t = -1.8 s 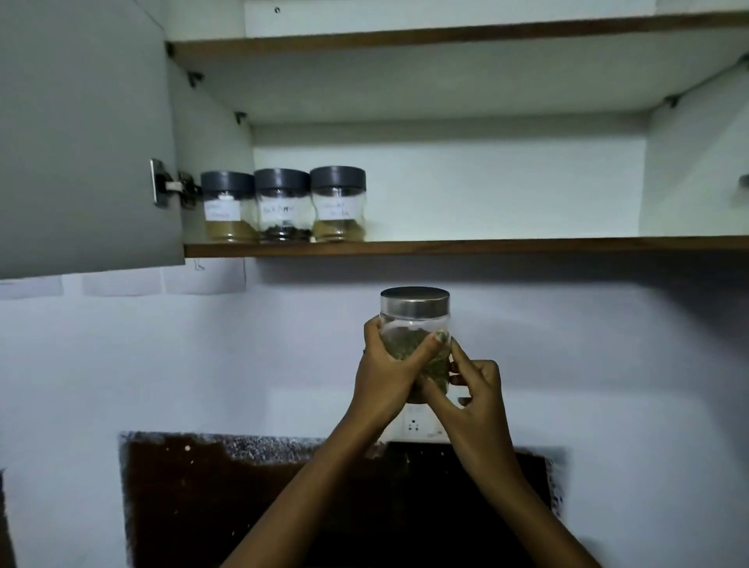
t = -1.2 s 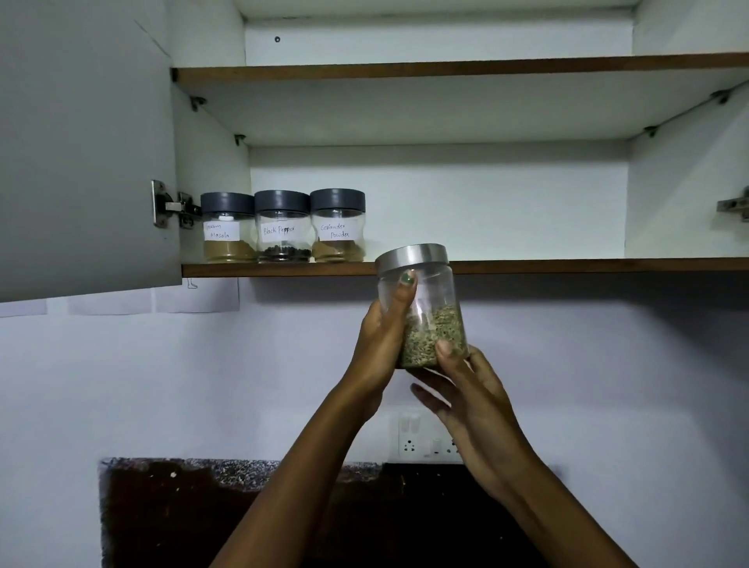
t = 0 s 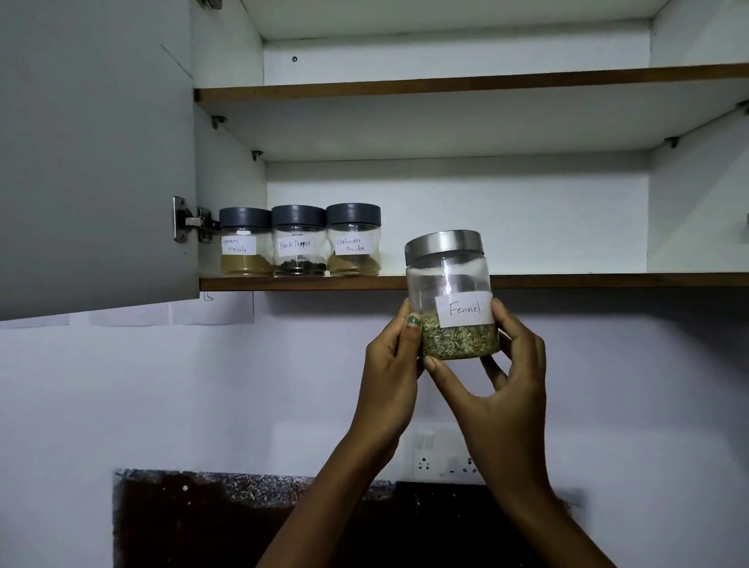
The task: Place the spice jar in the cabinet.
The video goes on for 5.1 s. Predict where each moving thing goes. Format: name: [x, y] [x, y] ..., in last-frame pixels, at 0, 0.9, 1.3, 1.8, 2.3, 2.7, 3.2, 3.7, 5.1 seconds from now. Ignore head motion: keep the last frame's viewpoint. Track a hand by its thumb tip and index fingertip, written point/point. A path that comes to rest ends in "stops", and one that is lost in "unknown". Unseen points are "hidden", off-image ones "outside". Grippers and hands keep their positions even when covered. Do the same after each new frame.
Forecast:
steel-lidded fennel jar: [452, 295] [417, 232] [412, 235] stops
steel-lidded red chilli powder jar: hidden hidden hidden hidden outside outside outside outside [470, 359]
left hand: [416, 319]/[422, 291] [410, 267]/[399, 243] [409, 285]/[392, 255] [415, 293]/[390, 258] [485, 475]/[491, 436] outside outside outside [443, 307]/[445, 325]
right hand: [427, 363]/[488, 302] [398, 270]/[439, 234] [400, 276]/[442, 237] [403, 280]/[441, 237] [473, 444]/[473, 402] outside outside outside [498, 393]/[449, 388]

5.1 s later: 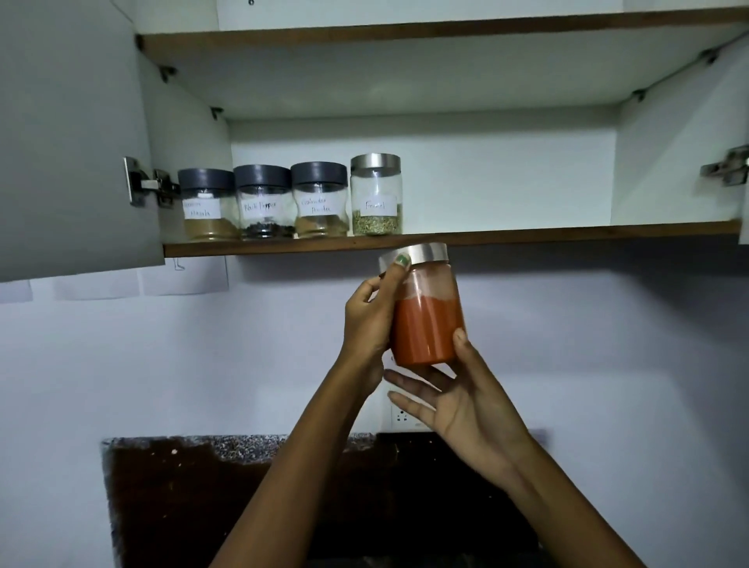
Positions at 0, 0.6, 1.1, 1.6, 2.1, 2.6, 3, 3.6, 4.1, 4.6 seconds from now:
steel-lidded red chilli powder jar: [423, 305] [439, 291] [438, 288] [462, 268] [459, 264] [456, 175] [443, 183] [438, 191] stops
left hand: [404, 260]/[409, 280] [412, 267]/[432, 279] [406, 258]/[432, 273] [426, 266]/[433, 247] [425, 264]/[432, 245] [464, 206]/[426, 172] [453, 203]/[428, 189] [440, 213]/[417, 209] [442, 235]/[424, 206] [537, 490]/[538, 445]
right hand: [452, 337]/[413, 338] [405, 350]/[477, 310] [444, 326]/[444, 291] [436, 320]/[489, 265] [438, 318]/[488, 256] [425, 225]/[490, 166] [427, 227]/[473, 176] [437, 219]/[466, 208] [436, 242]/[471, 203] [565, 490]/[556, 465]

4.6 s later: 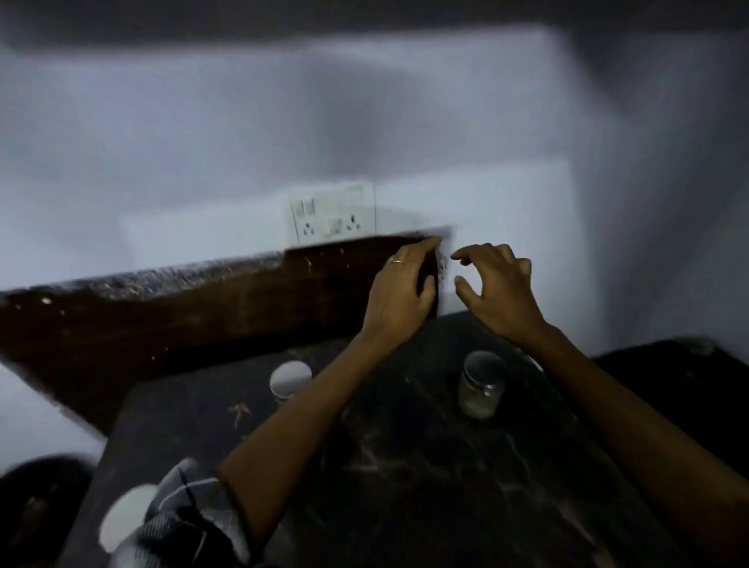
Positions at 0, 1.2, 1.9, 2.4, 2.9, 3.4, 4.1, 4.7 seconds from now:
steel-lidded cinnamon jar: [482, 384] [464, 362] [308, 240] [281, 191] [277, 175] [281, 164] outside outside
left hand: [431, 281]/[436, 239] [478, 383]/[443, 354] [334, 247]/[293, 232] [273, 198]/[305, 199] [263, 197]/[281, 171] [244, 197]/[284, 169] [330, 54]/outside outside
right hand: [458, 276]/[452, 256] [469, 394]/[479, 363] [331, 279]/[356, 218] [308, 253]/[301, 222] [299, 246]/[339, 205] [273, 255]/[340, 144] [329, 93]/outside outside

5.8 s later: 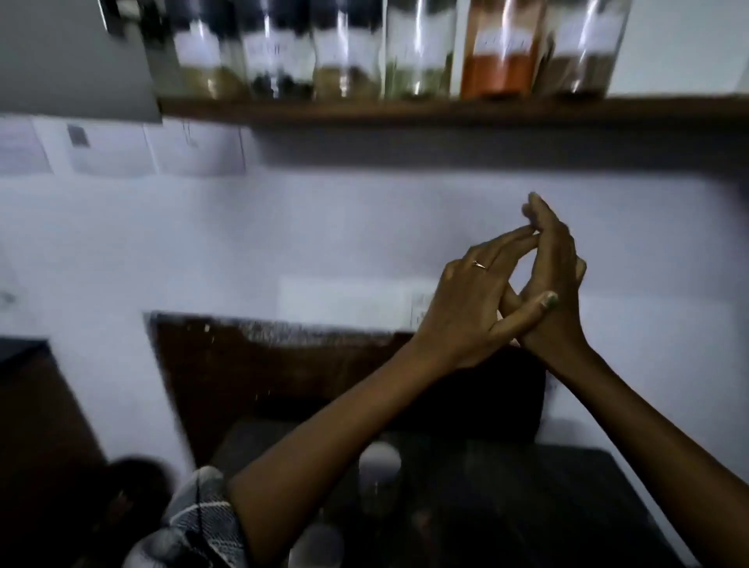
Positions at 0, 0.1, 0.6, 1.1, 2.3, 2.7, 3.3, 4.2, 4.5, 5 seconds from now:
steel-lidded black pepper jar: [316, 550] [316, 550] [316, 550] outside [389, 307] [444, 272] [468, 280] [654, 74] outside [694, 25]
left hand: [548, 286]/[537, 233] [502, 350]/[493, 304] [304, 566]/[284, 524] outside [376, 306]/[429, 324] [422, 285]/[445, 260] [410, 257]/[460, 244] [574, 127]/[576, 84] [687, 80]/[660, 25] [698, 118]/[647, 60]
right hand: [488, 262]/[531, 203] [459, 332]/[487, 273] outside/[375, 549] outside/[342, 567] [431, 351]/[390, 341] [406, 343]/[487, 284] [425, 320]/[511, 247] [583, 125]/[713, 60] [661, 36]/outside [640, 59]/[737, 17]

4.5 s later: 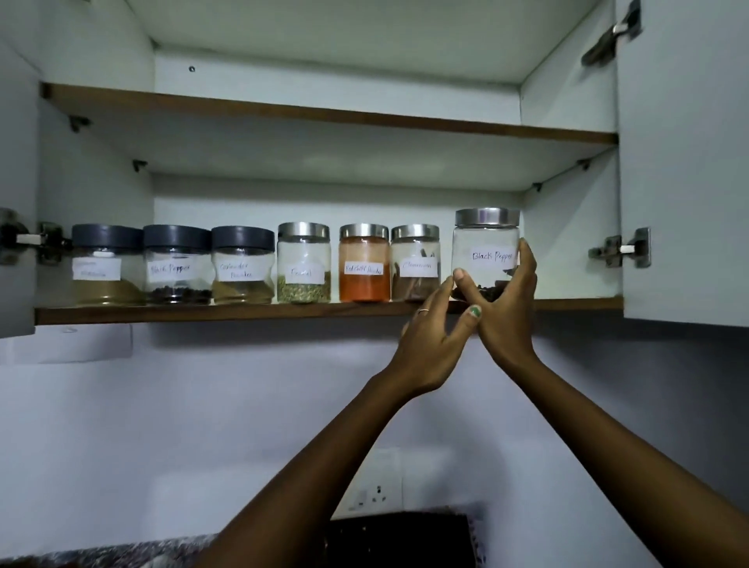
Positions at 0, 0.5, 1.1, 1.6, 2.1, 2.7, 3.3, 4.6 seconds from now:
steel-lidded black pepper jar: [486, 254] [477, 259] stops
steel-lidded cloves jar: outside outside outside outside outside outside outside [407, 392]
left hand: [476, 302]/[455, 265] [496, 314]/[459, 274] [498, 317]/[459, 281] [438, 466]/[401, 403] outside outside outside [432, 470]/[376, 358]
right hand: [457, 271]/[517, 237] [456, 273]/[501, 251] [457, 282]/[493, 271] [402, 419]/[421, 384] outside outside outside [389, 435]/[464, 360]

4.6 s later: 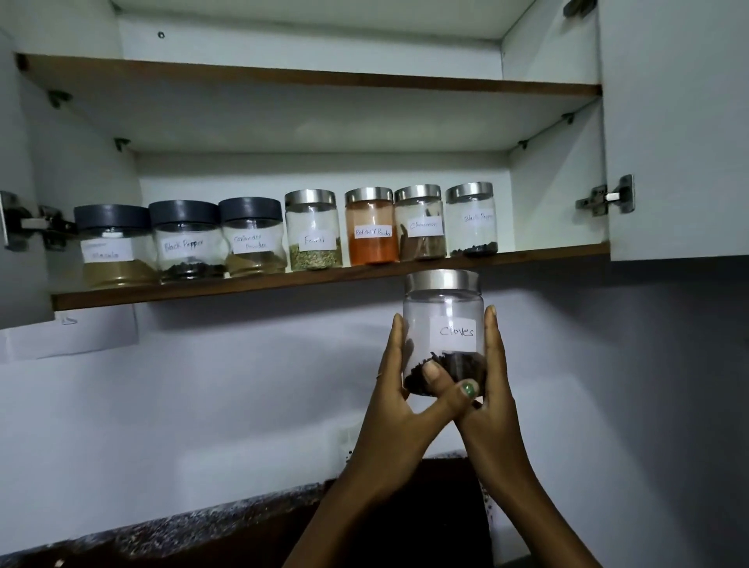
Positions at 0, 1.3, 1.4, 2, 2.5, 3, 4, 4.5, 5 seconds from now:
steel-lidded cloves jar: [444, 333] [539, 212] [529, 214] [509, 217] stops
steel-lidded jar of dried brown leaves: outside outside outside outside outside outside [353, 530] [385, 328] [409, 311]
left hand: [477, 393]/[407, 309] [555, 278]/[523, 226] [548, 283]/[519, 231] [526, 299]/[502, 250] [434, 445]/[428, 407] outside [362, 533]/[331, 505] [364, 311]/[388, 316] [375, 298]/[408, 301]
right hand: [432, 371]/[489, 302] [520, 232]/[560, 194] [513, 234]/[552, 196] [505, 236]/[534, 211] [464, 420]/[460, 382] outside [345, 560]/[366, 507] [402, 361]/[386, 353] [388, 373]/[438, 307]

